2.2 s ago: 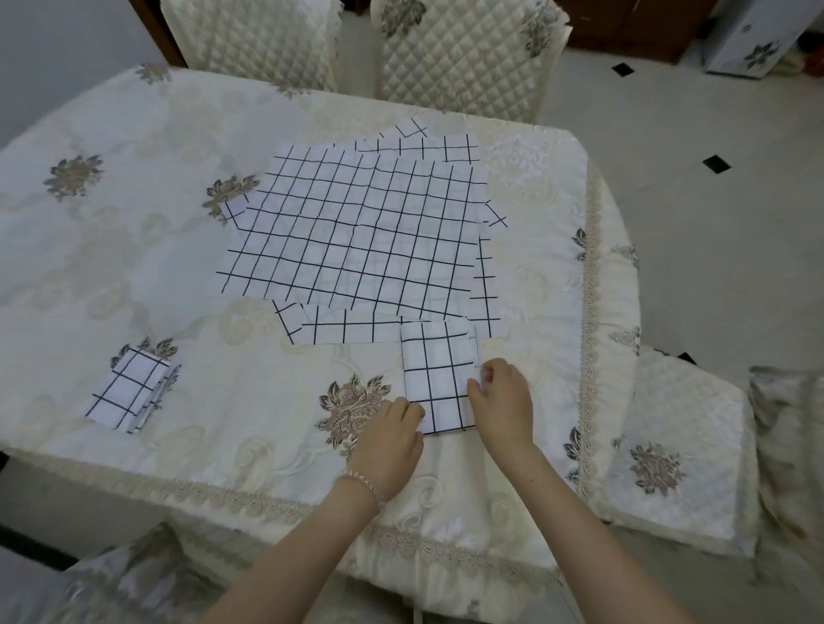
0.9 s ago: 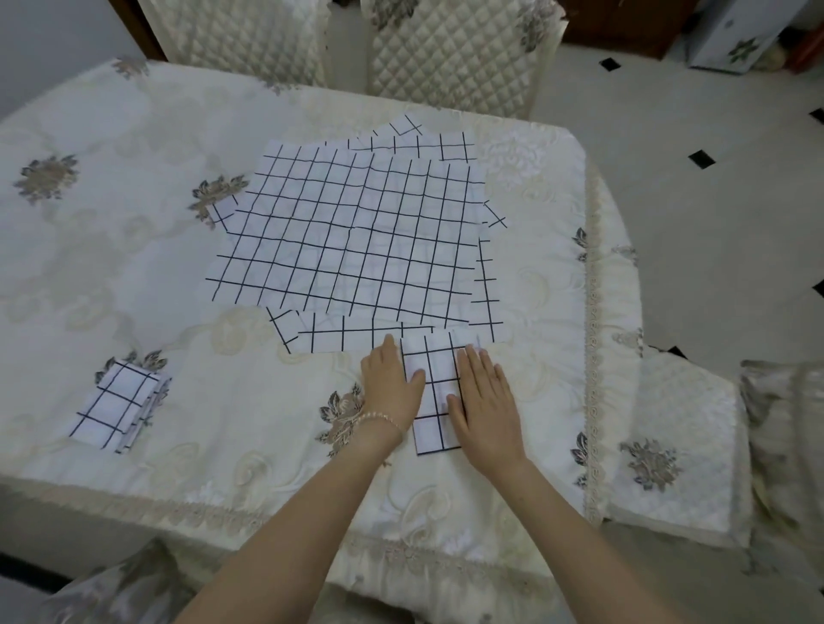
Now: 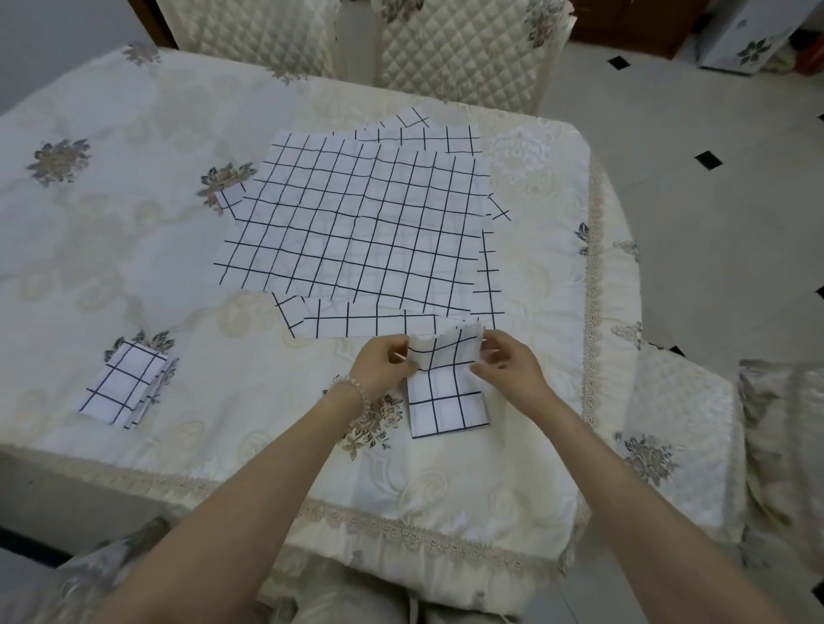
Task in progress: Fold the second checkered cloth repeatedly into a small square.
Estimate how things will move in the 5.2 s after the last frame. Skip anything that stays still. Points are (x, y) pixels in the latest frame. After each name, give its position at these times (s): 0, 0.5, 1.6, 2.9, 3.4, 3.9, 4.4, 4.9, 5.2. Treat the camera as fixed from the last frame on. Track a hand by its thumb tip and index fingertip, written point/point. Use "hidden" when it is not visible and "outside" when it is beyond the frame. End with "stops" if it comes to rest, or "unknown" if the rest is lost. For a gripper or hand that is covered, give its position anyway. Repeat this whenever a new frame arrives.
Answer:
white checkered cloth: (447, 380) (448, 393) (451, 411) (429, 414) (443, 414) (447, 413) (454, 429) (434, 382) (338, 371)
left hand: (414, 366)/(419, 361) (409, 381)/(410, 373) (412, 411)/(413, 386) (426, 428)/(403, 386) (474, 414)/(455, 376) (437, 418)/(419, 386) (438, 433)/(418, 374) (421, 399)/(419, 408) (323, 388)/(317, 405)
right hand: (473, 365)/(471, 340) (478, 371)/(480, 371) (498, 376)/(485, 394) (433, 406)/(437, 367) (464, 400)/(463, 362) (462, 399)/(462, 364) (481, 412)/(479, 398) (466, 395)/(470, 384) (376, 383)/(381, 374)

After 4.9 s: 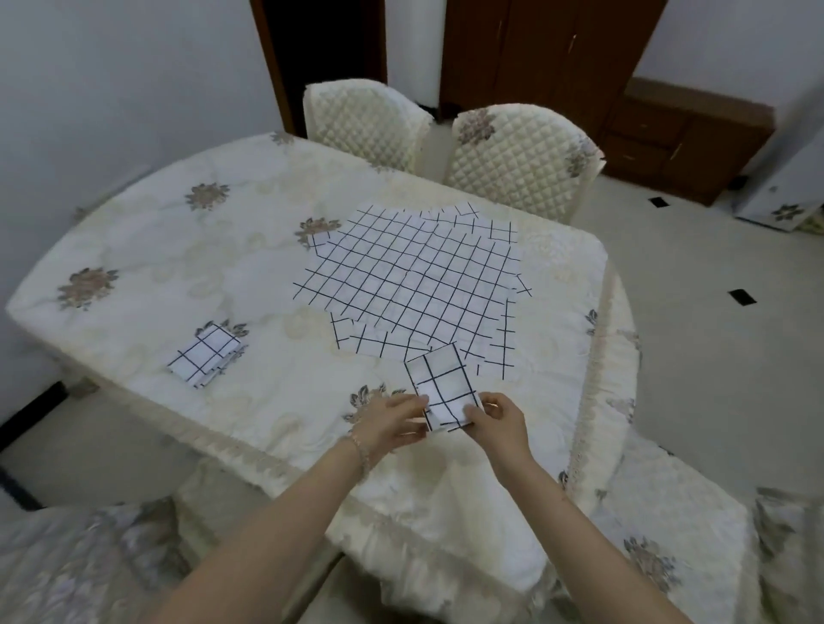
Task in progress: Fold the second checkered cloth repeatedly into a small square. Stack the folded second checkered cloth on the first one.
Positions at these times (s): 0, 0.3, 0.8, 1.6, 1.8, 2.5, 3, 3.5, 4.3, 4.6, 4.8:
white checkered cloth: (443, 387) (373, 363) (234, 343) (214, 347) (217, 347) (210, 346) stops
white checkered cloth: (409, 277) (409, 277) (409, 277) (409, 277) (409, 277) (409, 277) (405, 271) (411, 276) (470, 267) (433, 270) (430, 285)
left hand: (430, 401)/(427, 408) (356, 378)/(350, 387) (212, 343)/(215, 339) (209, 348)/(222, 330) (218, 344)/(229, 332) (223, 351)/(230, 341) (373, 332)/(391, 318) (394, 334)/(407, 313) (446, 233)/(459, 228) (424, 162)/(443, 149) (359, 144)/(387, 138)
right hand: (466, 409)/(471, 402) (398, 382)/(403, 376) (259, 356)/(255, 361) (213, 361)/(204, 379) (215, 363)/(206, 378) (304, 349)/(295, 355) (425, 336)/(433, 320) (444, 340)/(442, 344) (581, 280)/(605, 245) (578, 277)/(568, 290) (592, 295)/(586, 318)

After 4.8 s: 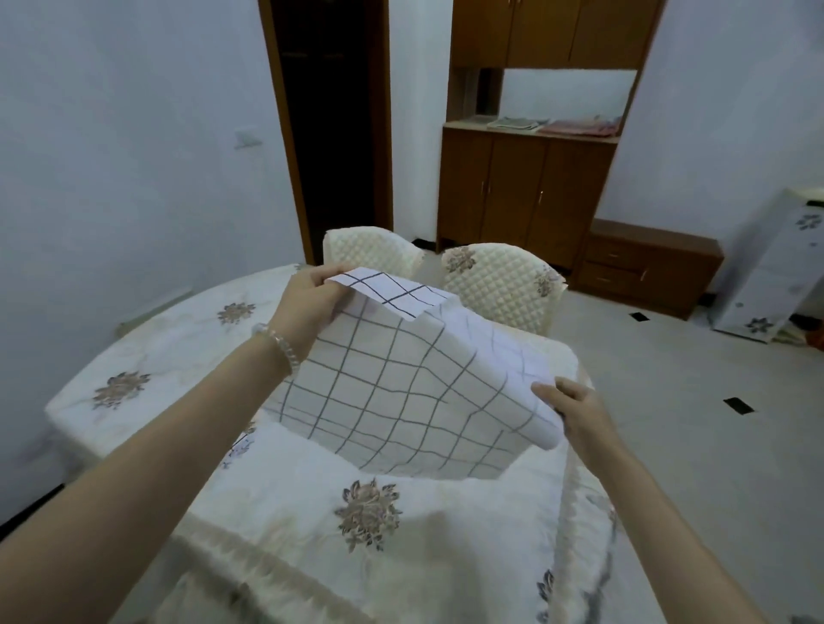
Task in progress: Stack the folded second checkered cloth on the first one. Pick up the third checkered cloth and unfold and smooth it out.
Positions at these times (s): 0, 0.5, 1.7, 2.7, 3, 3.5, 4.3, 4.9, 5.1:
white checkered cloth: (412, 380) (439, 439) (430, 453) (432, 453) (430, 456) (429, 459) (431, 449) stops
left hand: (356, 281)/(373, 278) (383, 329)/(365, 341) (424, 375)/(422, 357) (425, 383)/(423, 365) (435, 424)/(436, 403) (388, 414)/(387, 395) (368, 466)/(370, 441) (397, 504)/(398, 480) (358, 499)/(358, 471)
right hand: (529, 382)/(535, 404) (539, 364)/(544, 371) (481, 377)/(495, 371) (473, 384)/(492, 376) (437, 413)/(450, 401) (485, 432)/(501, 417) (482, 491)/(498, 470) (432, 509)/(450, 486) (479, 529)/(497, 504)

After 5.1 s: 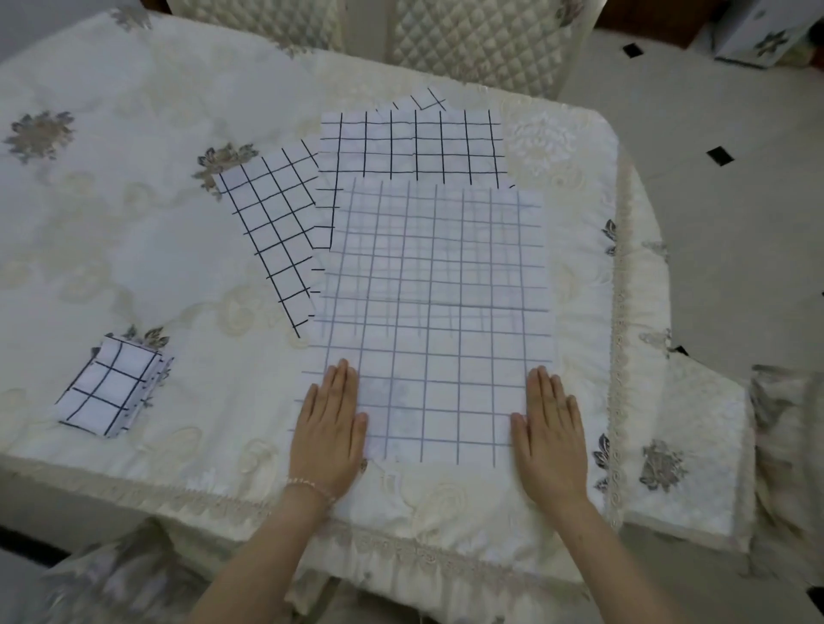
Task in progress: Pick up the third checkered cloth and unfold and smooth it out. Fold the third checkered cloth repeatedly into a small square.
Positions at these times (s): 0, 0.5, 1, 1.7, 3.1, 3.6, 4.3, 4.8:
white checkered cloth: (431, 313) (436, 322) (436, 321) (444, 343) (426, 331) (426, 333) (429, 332) (421, 329)
left hand: (356, 409)/(345, 370) (390, 457)/(387, 460) (374, 455)/(377, 470) (334, 413)/(320, 426) (335, 270)/(318, 282) (337, 273)/(320, 280) (417, 300)/(411, 268) (348, 301)/(342, 267)
right hand: (520, 412)/(537, 375) (490, 437)/(495, 393) (460, 487)/(460, 446) (570, 429)/(567, 436) (537, 277)/(539, 288) (527, 279)/(548, 267) (527, 279)/(546, 262) (488, 263)/(515, 242)

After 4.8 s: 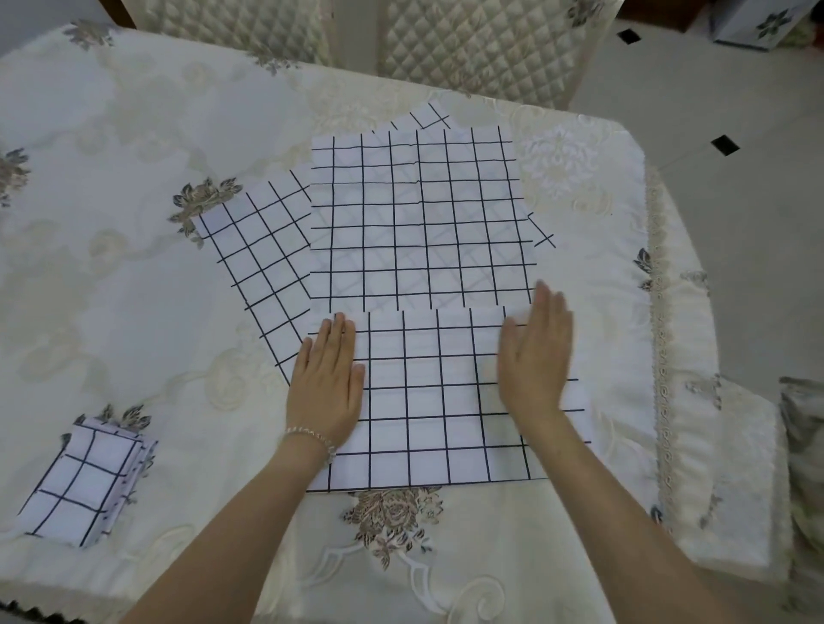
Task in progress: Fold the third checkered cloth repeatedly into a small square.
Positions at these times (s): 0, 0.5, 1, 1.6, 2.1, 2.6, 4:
white checkered cloth: (442, 395) (441, 394) (448, 398) (445, 394) (446, 405) (451, 407) (525, 403)
left hand: (355, 363)/(345, 322) (356, 363)/(346, 323) (433, 414)/(424, 365) (348, 450)/(335, 403) (317, 459)/(304, 427) (332, 491)/(313, 488) (458, 415)/(450, 411)
right hand: (516, 318)/(544, 288) (512, 347)/(532, 309) (456, 399)/(469, 352) (549, 431)/(569, 385) (542, 439)/(560, 391) (507, 469)/(518, 420) (594, 420)/(596, 426)

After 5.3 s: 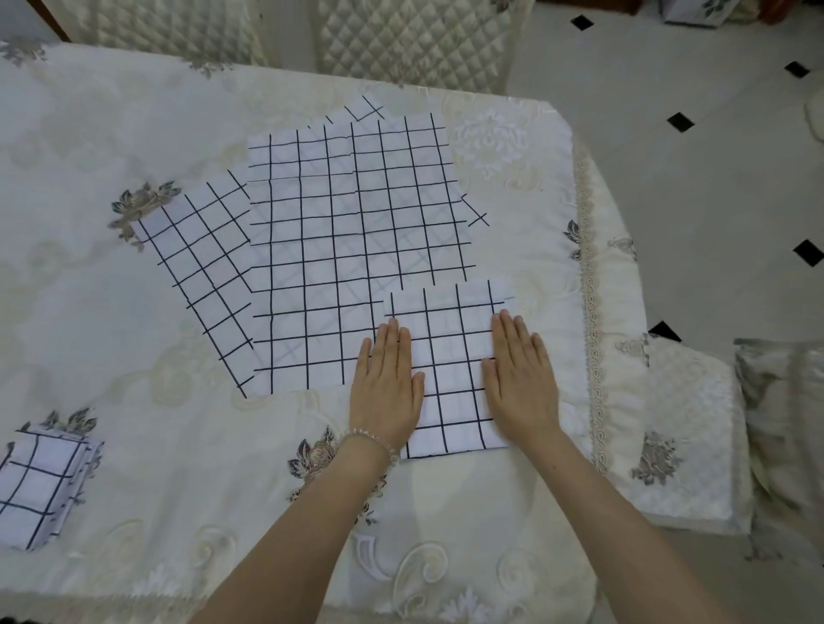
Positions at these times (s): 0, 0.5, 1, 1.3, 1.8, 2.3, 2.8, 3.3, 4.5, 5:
white checkered cloth: (453, 367) (457, 368) (458, 367) (454, 366) (415, 396) (398, 430) (397, 433) (406, 445) (448, 427) (450, 425)
left hand: (413, 370)/(395, 331) (407, 321)/(398, 281) (408, 295)/(398, 283) (410, 303)/(400, 288) (338, 402)/(323, 386) (324, 481)/(308, 471) (325, 499)/(310, 483) (335, 494)/(330, 484) (405, 460)/(407, 416) (390, 460)/(395, 455)
right hand: (492, 357)/(501, 318) (490, 359)/(500, 318) (490, 359)/(500, 318) (490, 360)/(500, 319) (469, 397)/(483, 346) (440, 427)/(458, 381) (442, 432)/(452, 386) (447, 438)/(450, 397) (490, 440)/(491, 438) (388, 436)/(393, 384)

